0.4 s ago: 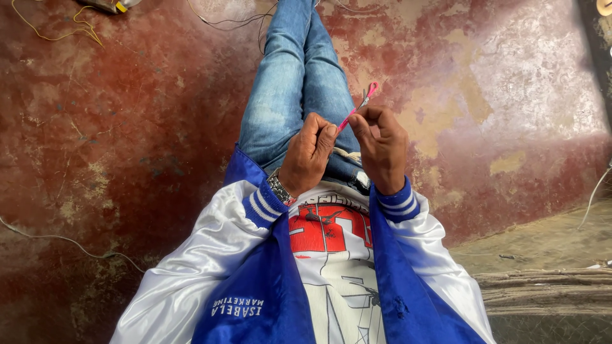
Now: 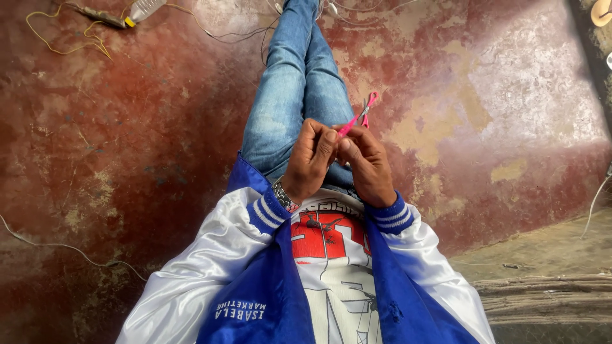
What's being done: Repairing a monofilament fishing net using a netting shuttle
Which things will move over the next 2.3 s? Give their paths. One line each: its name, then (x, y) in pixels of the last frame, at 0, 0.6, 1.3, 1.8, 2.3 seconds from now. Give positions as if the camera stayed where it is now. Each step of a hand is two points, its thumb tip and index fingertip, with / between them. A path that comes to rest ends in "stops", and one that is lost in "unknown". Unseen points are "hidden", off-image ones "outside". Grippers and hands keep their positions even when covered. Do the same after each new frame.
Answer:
pink netting shuttle: (346, 128) (541, 216) (357, 105) (538, 195) (495, 121)
left hand: (335, 132)/(336, 140) (154, 10)/(147, 5) (398, 182)/(403, 184) outside (336, 121)/(329, 126)
right hand: (348, 138)/(340, 127) (545, 207)/(541, 213) (354, 115)/(350, 127) (476, 172)/(476, 175) (477, 128)/(475, 126)

